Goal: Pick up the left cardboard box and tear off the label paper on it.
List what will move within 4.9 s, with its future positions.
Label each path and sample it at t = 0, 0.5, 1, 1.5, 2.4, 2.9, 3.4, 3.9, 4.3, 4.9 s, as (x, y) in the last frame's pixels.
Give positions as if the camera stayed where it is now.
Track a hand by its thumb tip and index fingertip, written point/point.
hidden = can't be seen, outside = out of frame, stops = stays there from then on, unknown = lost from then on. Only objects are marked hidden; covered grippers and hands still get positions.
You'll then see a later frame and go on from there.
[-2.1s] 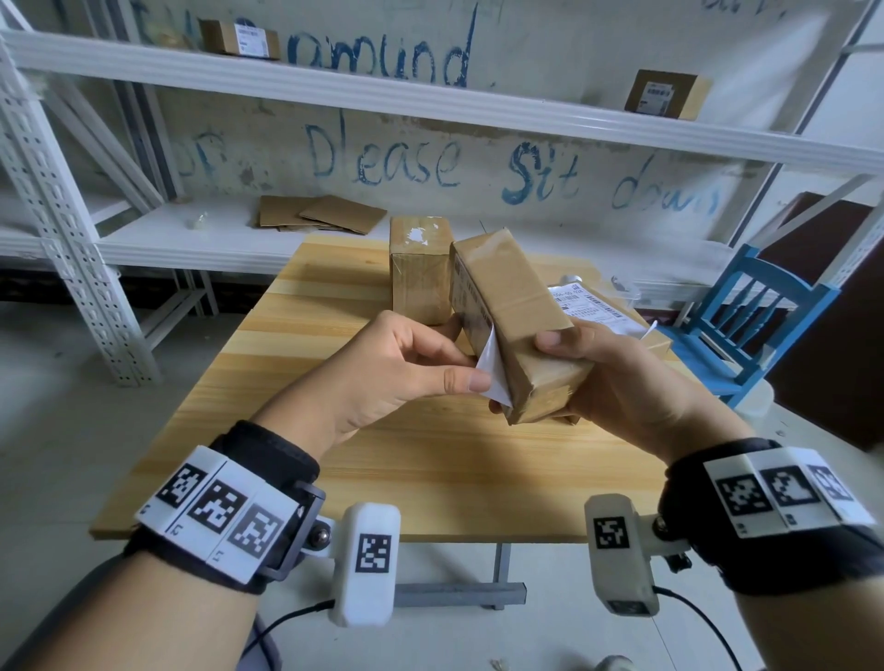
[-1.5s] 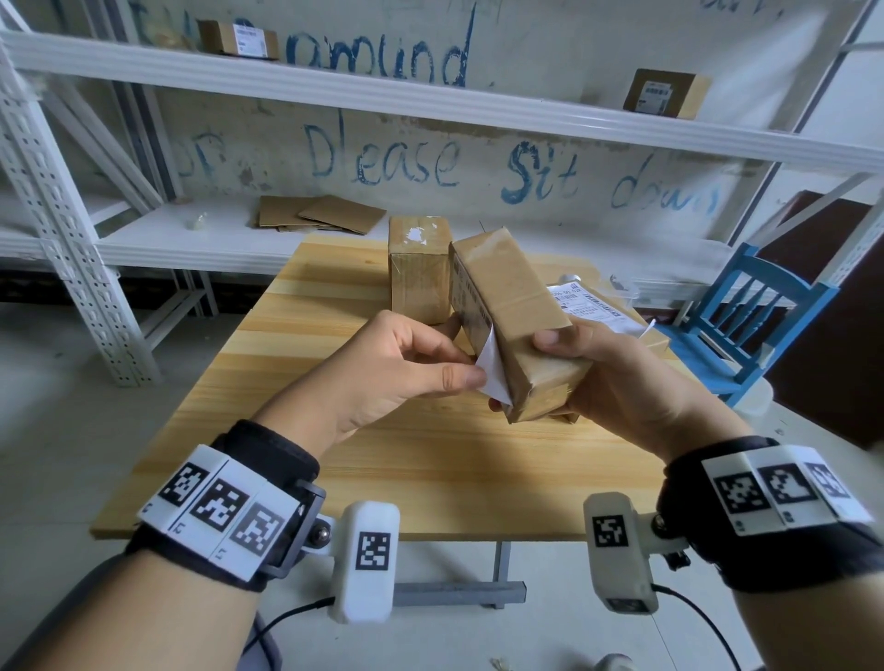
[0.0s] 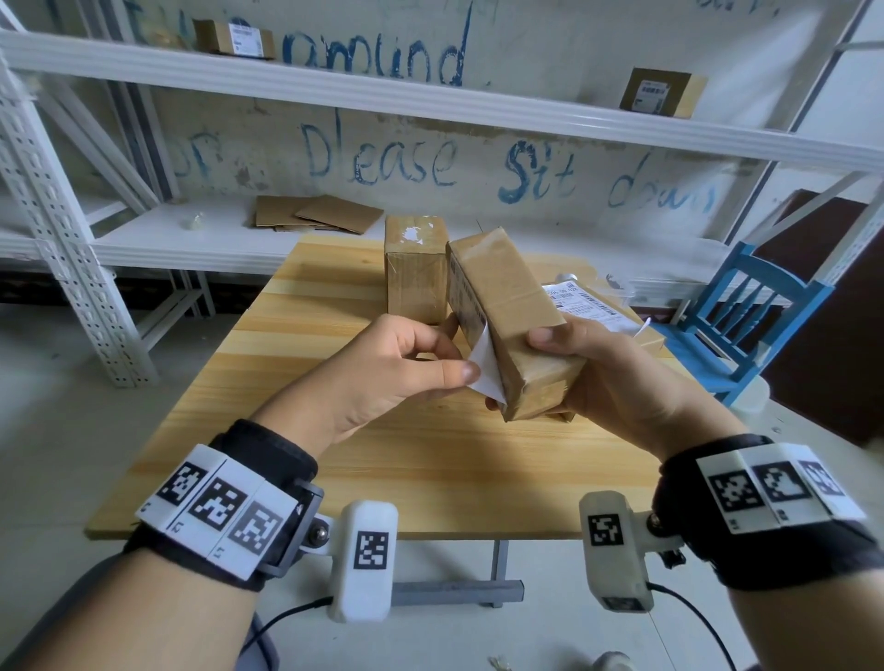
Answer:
left hand: (482, 379)/(470, 385) (475, 375)/(479, 372) (478, 378)/(476, 383) (478, 376)/(473, 390) (484, 380)/(484, 389) (490, 383)/(461, 377) (473, 379)/(473, 389) (473, 380)/(481, 394) (479, 379)/(469, 370) (473, 363)/(466, 364)
right hand: (534, 334)/(497, 334) (535, 331)/(492, 329) (535, 331)/(492, 330) (531, 333)/(489, 332) (529, 337)/(487, 334) (528, 335)/(489, 334) (526, 338)/(485, 334) (521, 344)/(475, 331) (524, 342)/(490, 337) (517, 329)/(489, 313)

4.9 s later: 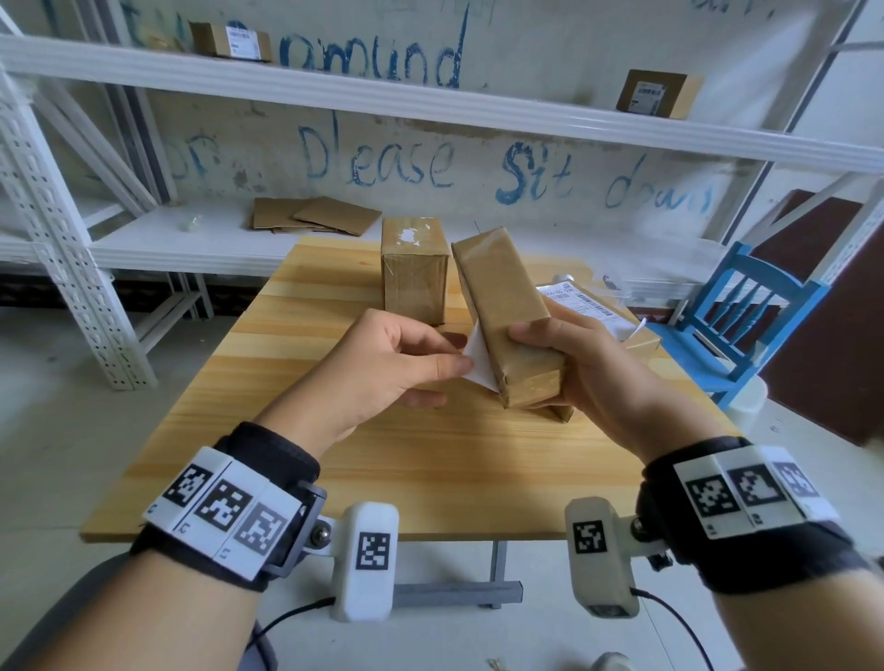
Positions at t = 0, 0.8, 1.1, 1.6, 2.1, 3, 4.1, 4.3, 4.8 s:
brown cardboard box: (507, 317) (511, 316) (514, 316) (503, 322) (506, 327) (504, 330) (512, 344) (515, 335) (518, 330)
white label paper: (479, 358) (481, 339) (482, 339) (470, 350) (474, 355) (471, 356) (481, 369) (483, 361) (487, 361)
left hand: (469, 365)/(462, 365) (467, 355)/(460, 294) (466, 357)/(415, 250) (469, 369)/(444, 281) (470, 368)/(470, 386) (472, 371)/(438, 393) (474, 385)/(455, 407) (477, 380)/(474, 401) (483, 377)/(476, 397)
right hand: (512, 331)/(485, 314) (532, 315)/(485, 320) (536, 316)/(490, 320) (516, 330)/(475, 330) (525, 332)/(482, 337) (521, 337)/(481, 337) (532, 343)/(492, 334) (538, 330)/(496, 337) (533, 335)/(504, 344)

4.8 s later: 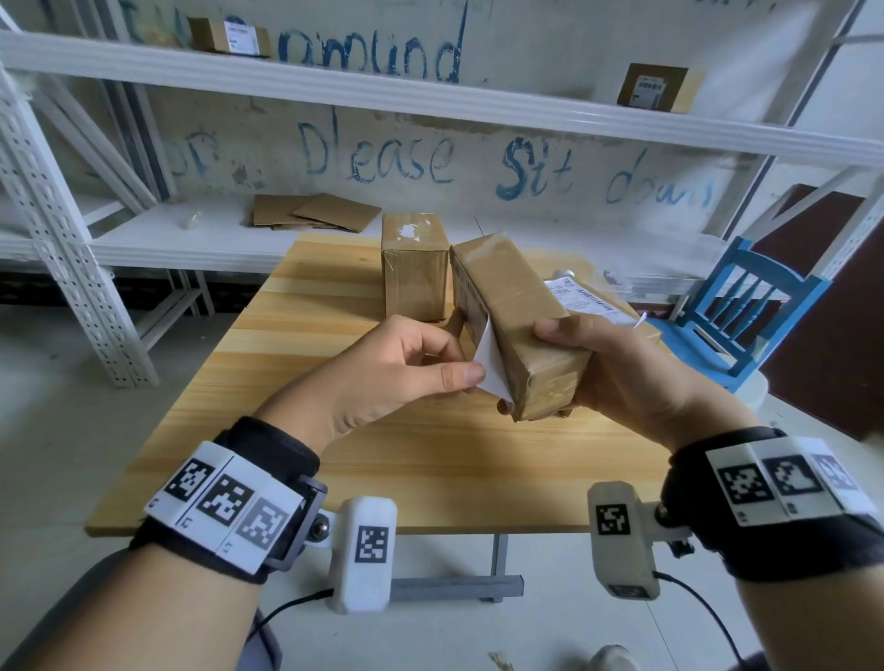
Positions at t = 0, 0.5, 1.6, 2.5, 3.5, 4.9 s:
brown cardboard box: (518, 324) (521, 316) (520, 293) (511, 304) (510, 312) (517, 301)
white label paper: (488, 354) (490, 342) (483, 302) (471, 311) (471, 320) (477, 315)
left hand: (484, 371)/(477, 390) (493, 348)/(484, 379) (509, 367)/(484, 341) (487, 359)/(481, 354) (480, 362)/(459, 369) (478, 350)/(474, 344)
right hand: (533, 328)/(504, 338) (542, 316)/(501, 323) (541, 288)/(482, 288) (537, 294)/(479, 317) (534, 303)/(474, 330) (540, 289)/(479, 311)

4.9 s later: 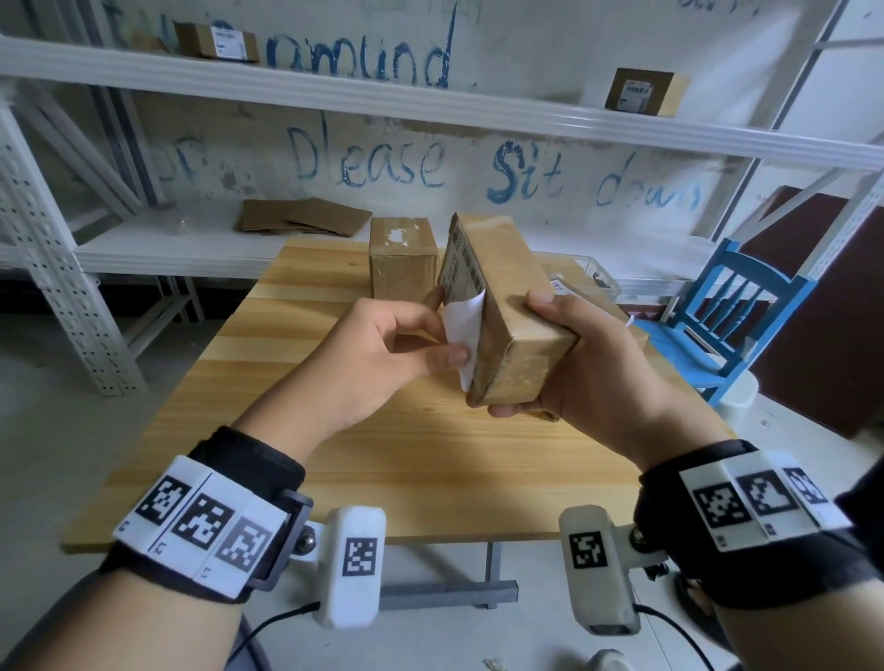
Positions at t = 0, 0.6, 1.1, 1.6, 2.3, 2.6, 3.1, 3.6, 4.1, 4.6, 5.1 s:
brown cardboard box: (503, 307) (500, 321) (498, 311) (504, 298) (495, 284) (493, 287) (494, 301) (491, 302) (490, 304) (489, 307) (489, 311)
white label paper: (463, 321) (457, 334) (448, 315) (454, 310) (451, 302) (450, 305) (452, 315) (450, 315) (449, 318) (449, 321) (450, 325)
left hand: (464, 357)/(461, 351) (443, 315)/(471, 334) (456, 342)/(458, 343) (468, 341)/(472, 346) (461, 341)/(467, 347) (464, 339)/(472, 341) (470, 347)/(471, 349) (468, 343)/(461, 353) (462, 346)/(466, 351) stops
right hand: (525, 295)/(465, 317) (513, 297)/(459, 331) (528, 280)/(457, 309) (493, 308)/(467, 303) (460, 344)/(469, 336) (460, 345)/(470, 341) (467, 354)/(468, 337) (464, 363)/(471, 352) (470, 364)/(469, 348) stops

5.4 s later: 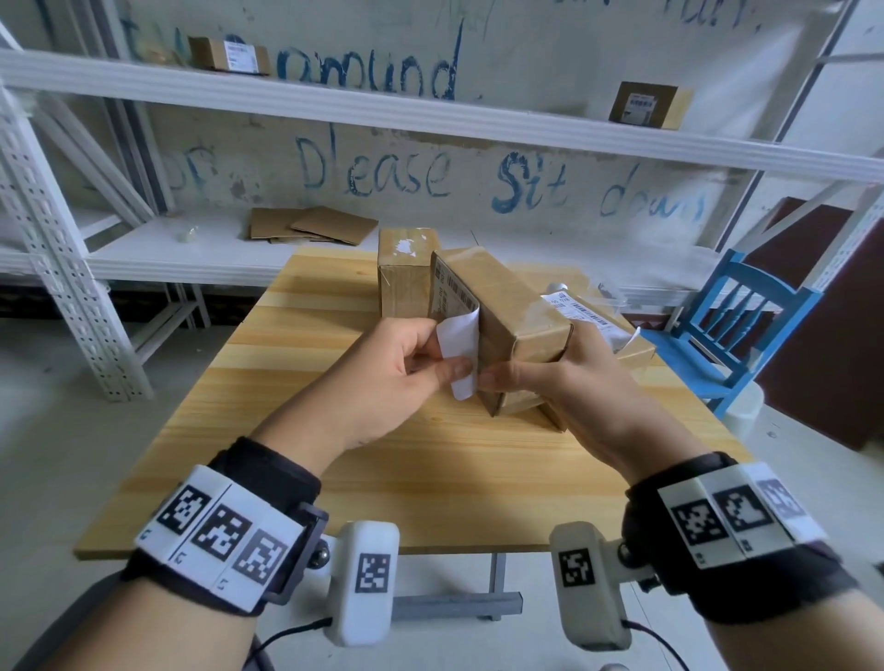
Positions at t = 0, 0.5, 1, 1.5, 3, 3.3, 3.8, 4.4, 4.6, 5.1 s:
left hand: (476, 363)/(487, 362) (478, 362)/(491, 358) (474, 360)/(481, 351) (472, 357)/(476, 352) (465, 356)/(451, 364) (468, 358)/(452, 369) (460, 361)/(446, 368) stops
right hand: (485, 378)/(478, 351) (489, 376)/(482, 343) (489, 373)/(484, 337) (494, 370)/(487, 330) (498, 368)/(489, 328) (498, 365)/(489, 324) (500, 371)/(490, 332) stops

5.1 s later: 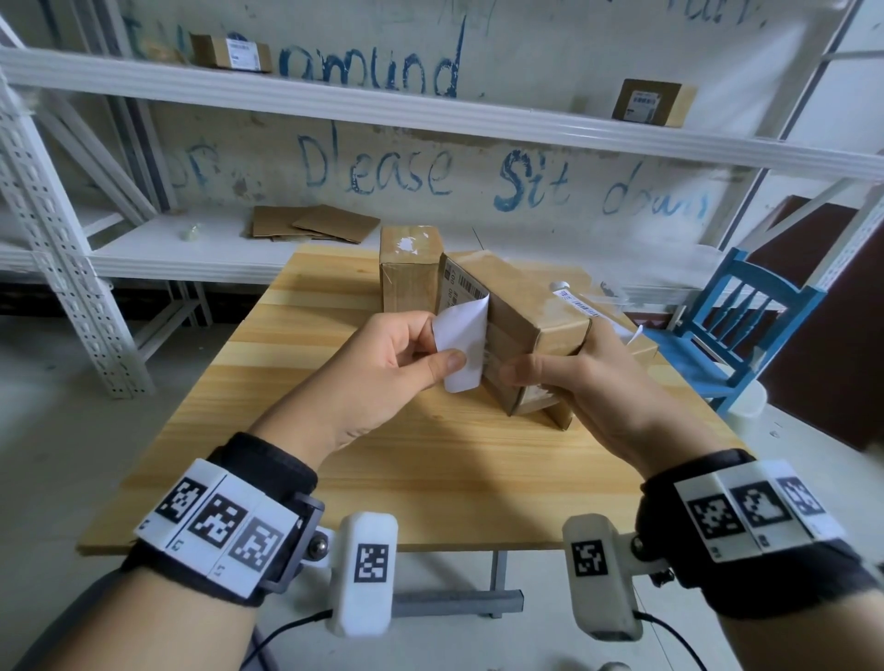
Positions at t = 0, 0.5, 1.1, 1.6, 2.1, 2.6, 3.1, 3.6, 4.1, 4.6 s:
left hand: (457, 360)/(440, 368) (459, 359)/(442, 368) (456, 359)/(443, 366) (453, 360)/(440, 364) (452, 358)/(437, 363) (454, 351)/(447, 352) (452, 348)/(454, 349) (462, 329)/(445, 353) (480, 345)/(468, 338) (472, 340)/(472, 340)

